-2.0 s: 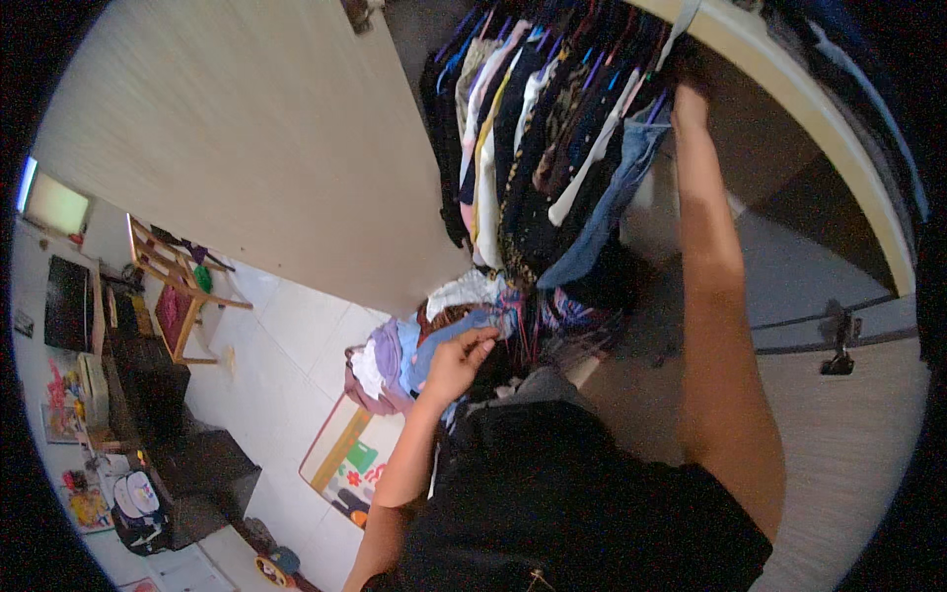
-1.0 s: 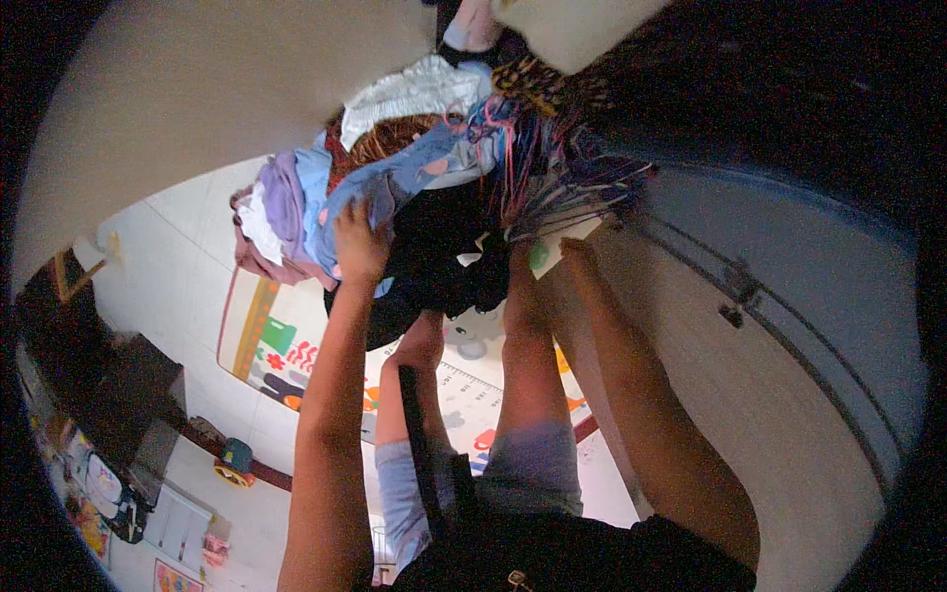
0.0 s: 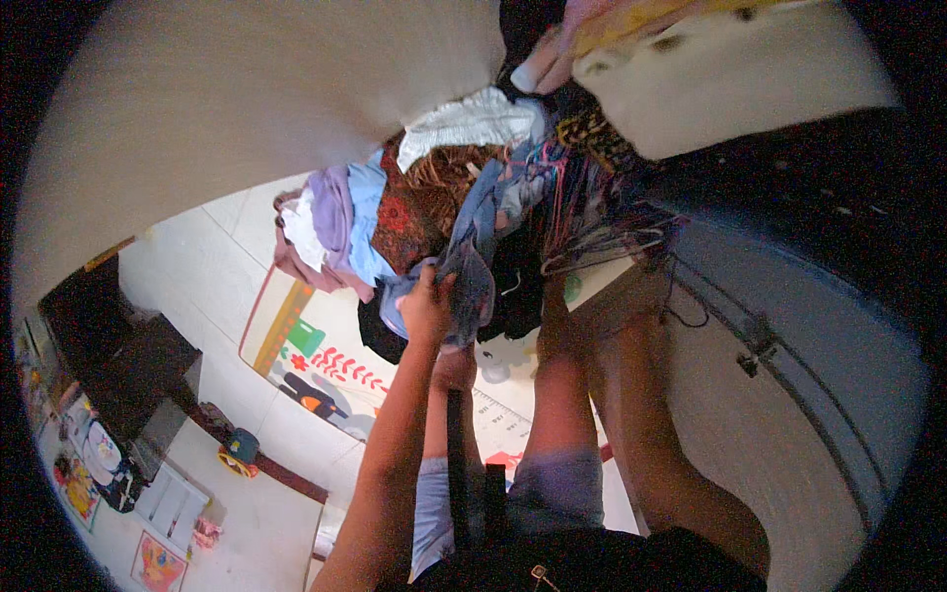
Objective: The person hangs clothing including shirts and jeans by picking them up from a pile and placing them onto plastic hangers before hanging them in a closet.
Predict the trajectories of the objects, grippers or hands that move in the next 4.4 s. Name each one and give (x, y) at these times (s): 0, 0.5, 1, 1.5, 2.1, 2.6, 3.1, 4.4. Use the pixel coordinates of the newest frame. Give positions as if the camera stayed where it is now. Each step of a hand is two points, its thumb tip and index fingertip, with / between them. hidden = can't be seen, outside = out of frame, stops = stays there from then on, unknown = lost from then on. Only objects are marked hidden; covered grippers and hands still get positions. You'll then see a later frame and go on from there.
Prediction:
blue shirt with pink dots: (462, 259) outside hidden hidden hidden hidden hidden hidden
purple plastic hanger: (663, 293) (653, 325) (389, 590) hidden hidden hidden hidden outside
left hand: (447, 278)/(430, 270) (353, 461)/(358, 461) outside outside unknown
right hand: (597, 289)/(590, 295) (641, 354)/(632, 368) outside/(354, 566) unknown

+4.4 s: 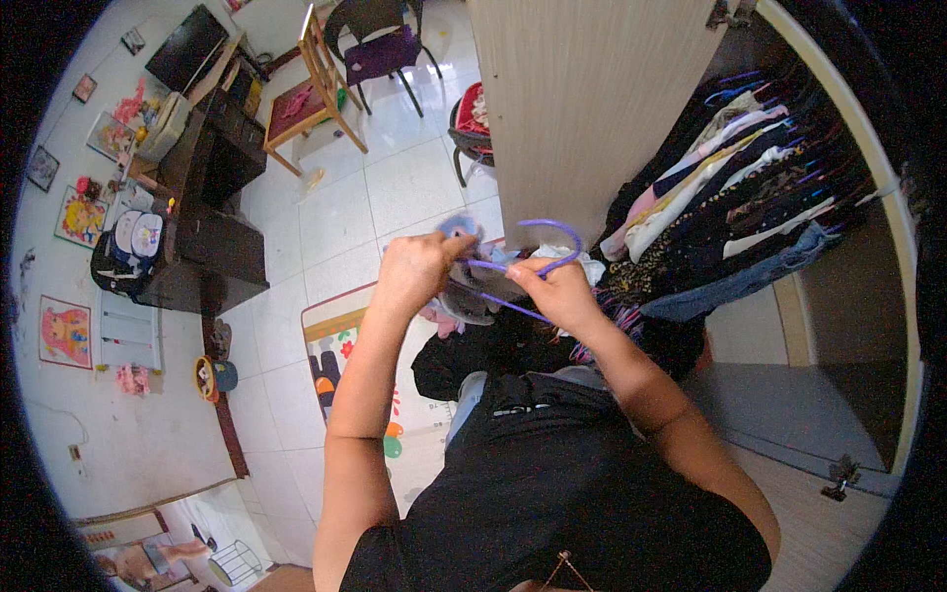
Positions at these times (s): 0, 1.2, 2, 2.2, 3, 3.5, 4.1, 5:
blue shirt with pink dots: (471, 278) (456, 285) (497, 262) (496, 239) (495, 265) (531, 288) (598, 305) (716, 403)
purple plastic hanger: (511, 278) (550, 244) (477, 244) (461, 212) (519, 222) (568, 248) (657, 272) (821, 461)
left hand: (443, 255)/(460, 238) (433, 241)/(407, 231) (378, 262)/(366, 257) (377, 245)/(365, 240) (446, 244)/(431, 240) (487, 246)/(472, 238) (620, 231)/(629, 226) (697, 400)/(704, 399)
right hand: (514, 272)/(514, 275) (651, 228)/(645, 221) (609, 196)/(614, 187) (620, 228)/(627, 212) (584, 223)/(576, 214) (610, 239)/(611, 231) (658, 298)/(664, 293) (800, 488)/(803, 473)

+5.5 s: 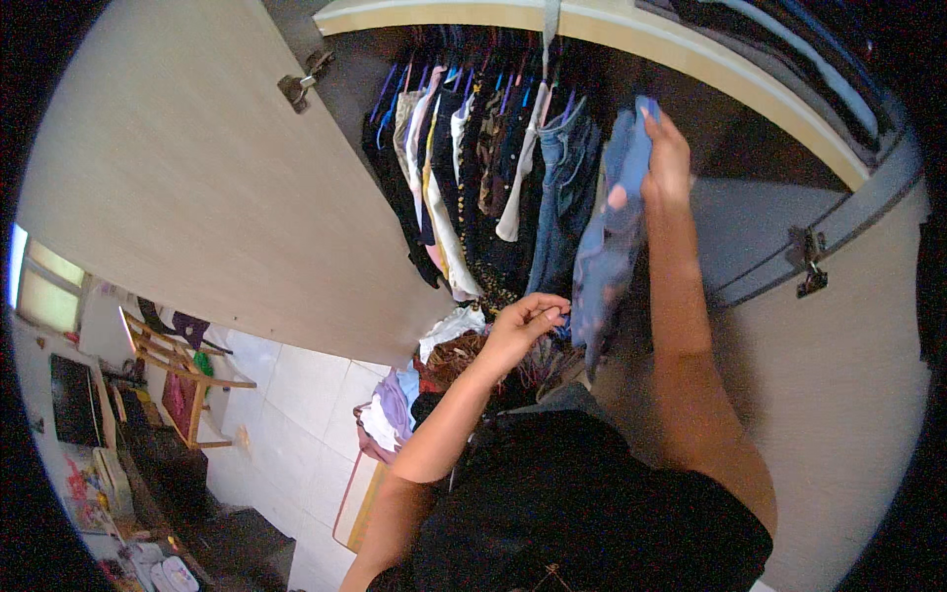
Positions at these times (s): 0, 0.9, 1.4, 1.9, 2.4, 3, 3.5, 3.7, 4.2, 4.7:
blue shirt with pink dots: (611, 237) (548, 233) stops
purple plastic hanger: (645, 111) (571, 95) hidden hidden hidden hidden hidden hidden hidden hidden
black lace top: hidden (435, 410) (435, 410) (450, 426) (457, 431) (433, 427) (356, 413) (390, 418) (439, 390) (394, 413)
purple plastic hanger: hidden hidden hidden hidden hidden (579, 386) (476, 380) (414, 383) (354, 343) (423, 305)
left hand: (556, 311)/(564, 303) (497, 351)/(505, 349) (469, 413)/(473, 414) (446, 435)/(427, 437) (447, 438)/(434, 442) (385, 453)/(394, 440) (399, 450)/(376, 436) (478, 441)/(451, 429) (436, 416)/(453, 417) (332, 436)/(335, 410)
right hand: (642, 117)/(634, 108) (531, 266)/(549, 237) (566, 382)/(570, 374) (561, 376)/(565, 365) (571, 366)/(573, 352) (567, 384)/(566, 360) (443, 381)/(437, 347) (413, 399)/(394, 384) (397, 390)/(369, 349) (448, 331)/(446, 330)

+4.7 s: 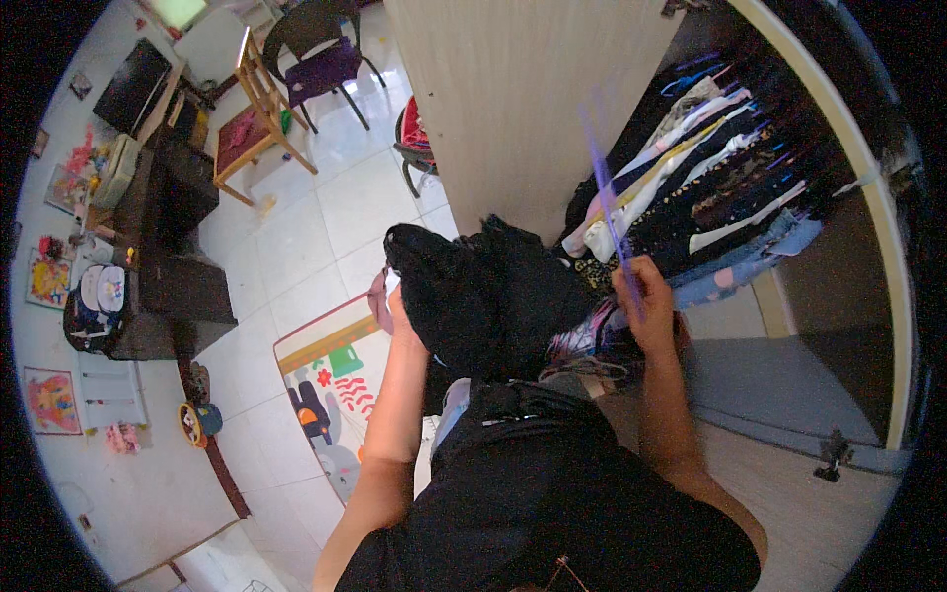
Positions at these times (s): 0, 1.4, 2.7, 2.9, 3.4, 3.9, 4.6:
black lace top: (481, 296) (525, 299) (483, 286) (500, 279) (478, 257) (475, 273) (472, 290)
purple plastic hanger: (617, 237) (566, 222) (553, 287) (575, 292) (560, 296) (559, 287) (527, 292)
left hand: (413, 272)/(433, 251) (461, 318)/(451, 306) (514, 312)/(540, 287) (518, 326)/(544, 301) (510, 298)/(517, 279) (424, 248)/(430, 238) (460, 264)/(468, 244)
right hand: (618, 275)/(617, 273) (565, 294)/(589, 297) (542, 298)/(542, 283) (549, 296)/(545, 285) (562, 305)/(554, 299) (568, 293)/(558, 293) (531, 297)/(531, 296)

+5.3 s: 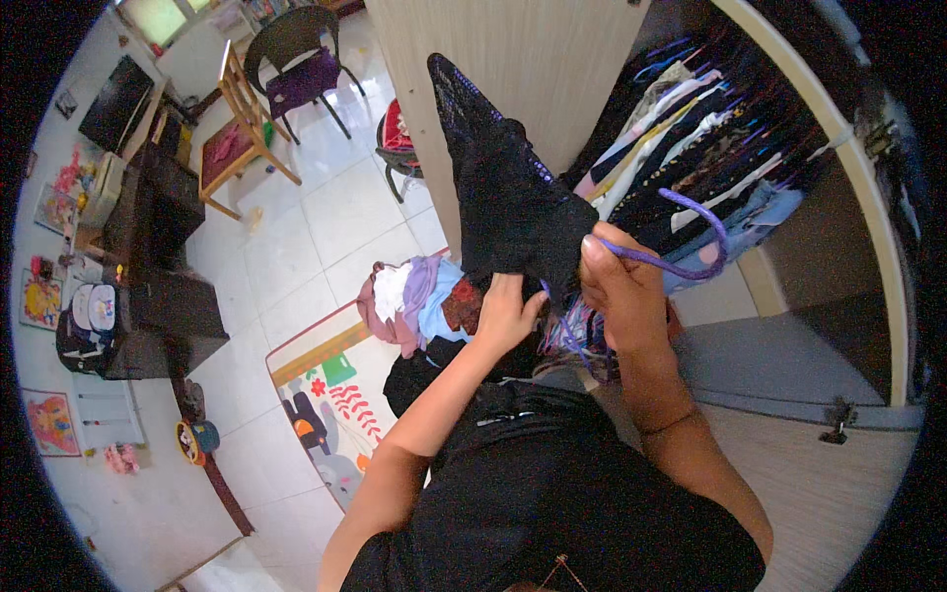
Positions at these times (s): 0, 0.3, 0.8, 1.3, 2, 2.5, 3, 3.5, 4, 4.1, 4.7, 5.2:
black lace top: (515, 215) (518, 205) (557, 218) (574, 271) (622, 256) (732, 323) (759, 385) (770, 308) (751, 257) (758, 262) (723, 281) (723, 281)
purple plastic hanger: (595, 244) (602, 232) (621, 195) (610, 248) (657, 244) (736, 306) (825, 389) (815, 244) (785, 191) (798, 202) hidden hidden
left hand: (539, 296)/(526, 266) (521, 259)/(512, 230) (580, 384)/(578, 356) (583, 347)/(589, 322) (608, 355)/(605, 340) (601, 263)/(589, 206) (626, 398)/(628, 402) (674, 344)/(685, 323) (674, 304)/(685, 282) (672, 305)/(679, 287) (559, 318)/(555, 309) (496, 366)/(495, 362)
right hand: (582, 241)/(595, 272) (595, 234)/(608, 257) (623, 165)/(628, 188) (612, 243)/(617, 264) (655, 237)/(649, 259) (756, 325)/(740, 304) (824, 401)/(826, 377) (835, 234)/(831, 234) (820, 173)/(813, 169) (829, 183)/(825, 177) (609, 334)/(610, 331) (570, 395)/(570, 398)

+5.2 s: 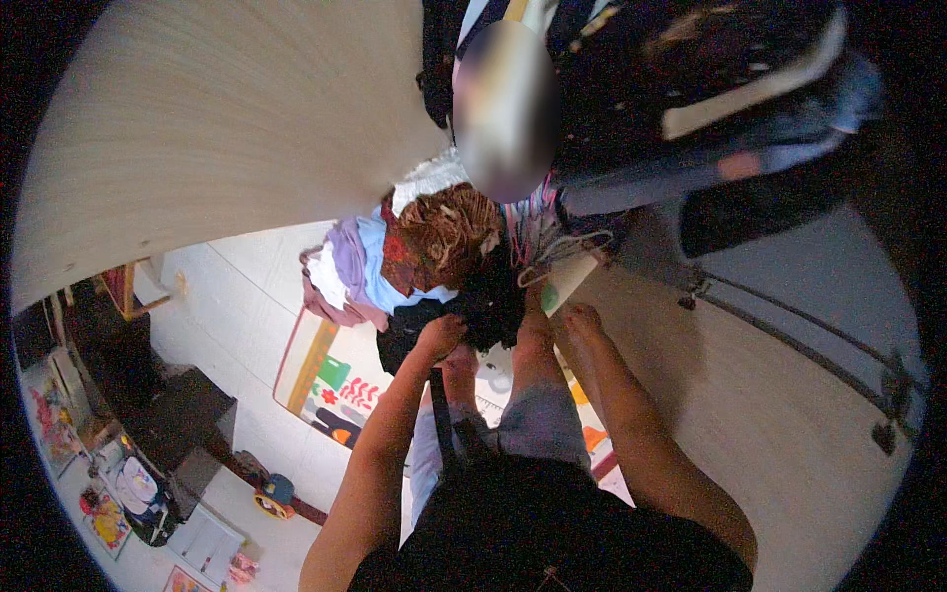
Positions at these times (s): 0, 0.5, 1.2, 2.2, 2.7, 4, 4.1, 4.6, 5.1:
brown velvet garment: (447, 232) (448, 221) (449, 225) (447, 226) (423, 237) (390, 399) (406, 388) (404, 407) outside
blue plastic hanger: hidden hidden hidden (594, 237) (608, 232) (652, 242) (653, 234) (646, 234) (570, 269)
left hand: (467, 333)/(465, 325) (440, 257)/(416, 241) (425, 259)/(413, 244) (430, 262)/(426, 262) (410, 295)/(401, 316) (451, 319)/(446, 310) (446, 313)/(443, 305) (395, 327)/(391, 321) (244, 547)/(231, 545)
right hand: (567, 307)/(569, 310) (554, 256)/(554, 259) (558, 229)/(558, 232) (601, 233)/(598, 230) (617, 230)/(609, 224) (621, 219)/(617, 213) (607, 211)/(608, 207) (624, 208)/(617, 207) (576, 225)/(559, 230)

